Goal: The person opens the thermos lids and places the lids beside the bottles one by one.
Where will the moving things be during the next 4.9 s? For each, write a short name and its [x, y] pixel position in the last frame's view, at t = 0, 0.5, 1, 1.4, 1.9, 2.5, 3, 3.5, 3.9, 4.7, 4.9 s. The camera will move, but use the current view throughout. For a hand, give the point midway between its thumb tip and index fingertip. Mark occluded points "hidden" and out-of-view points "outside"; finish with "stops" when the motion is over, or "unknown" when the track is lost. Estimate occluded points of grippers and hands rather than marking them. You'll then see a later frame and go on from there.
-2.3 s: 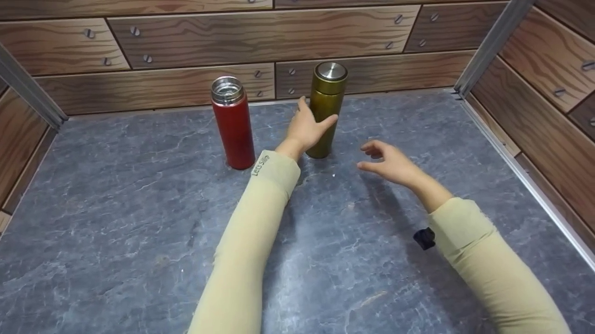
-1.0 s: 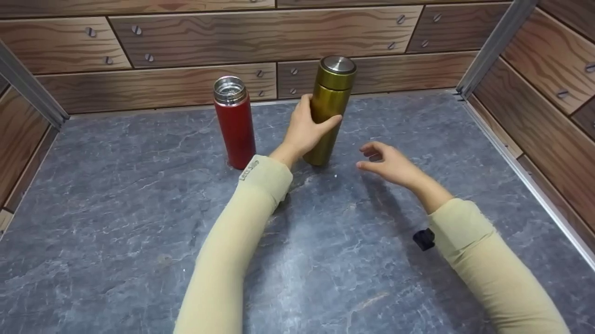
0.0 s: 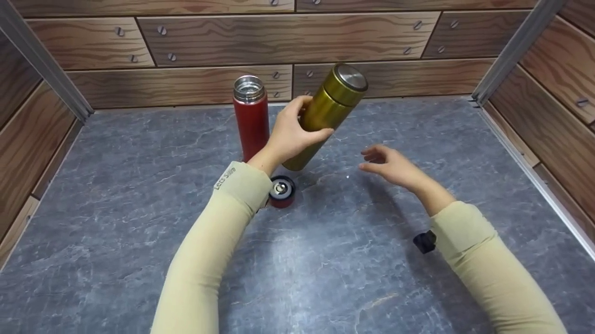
gold thermos bottle: [316, 131] [304, 138] [290, 148] [283, 152] [277, 153] stops
gold thermos lid: [346, 83] [341, 98] [334, 111] [327, 116] [323, 123] [323, 128] [327, 133] [329, 136] [329, 137] stops
left hand: [333, 122] [325, 133] [315, 141] [309, 145] [302, 149] [301, 152] stops

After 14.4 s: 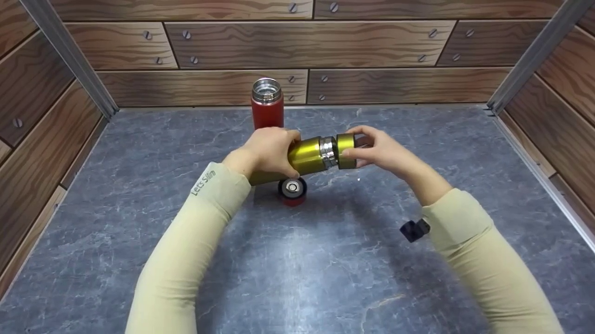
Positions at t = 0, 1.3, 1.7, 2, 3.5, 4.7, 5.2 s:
gold thermos bottle: [289, 161] [289, 155] [289, 156] [288, 156] [289, 149] [330, 119] [338, 114]
gold thermos lid: [347, 151] [354, 172] [349, 175] [345, 178] [346, 186] stops
left hand: [307, 165] [306, 158] [306, 160] [305, 160] [308, 148] [341, 116] [348, 113]
right hand: [351, 151] [362, 177] [358, 181] [356, 185] [361, 176] [379, 177] [386, 177]

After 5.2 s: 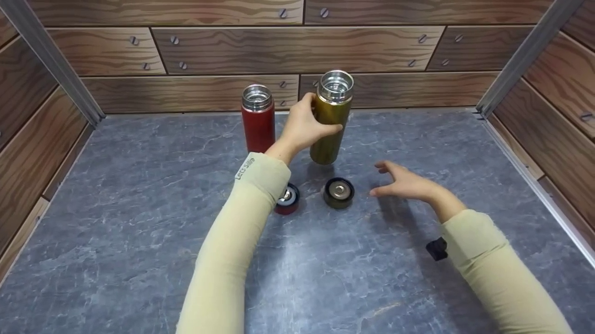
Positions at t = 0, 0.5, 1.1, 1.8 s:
left hand: [340, 119] [342, 126] [339, 127] [332, 134]

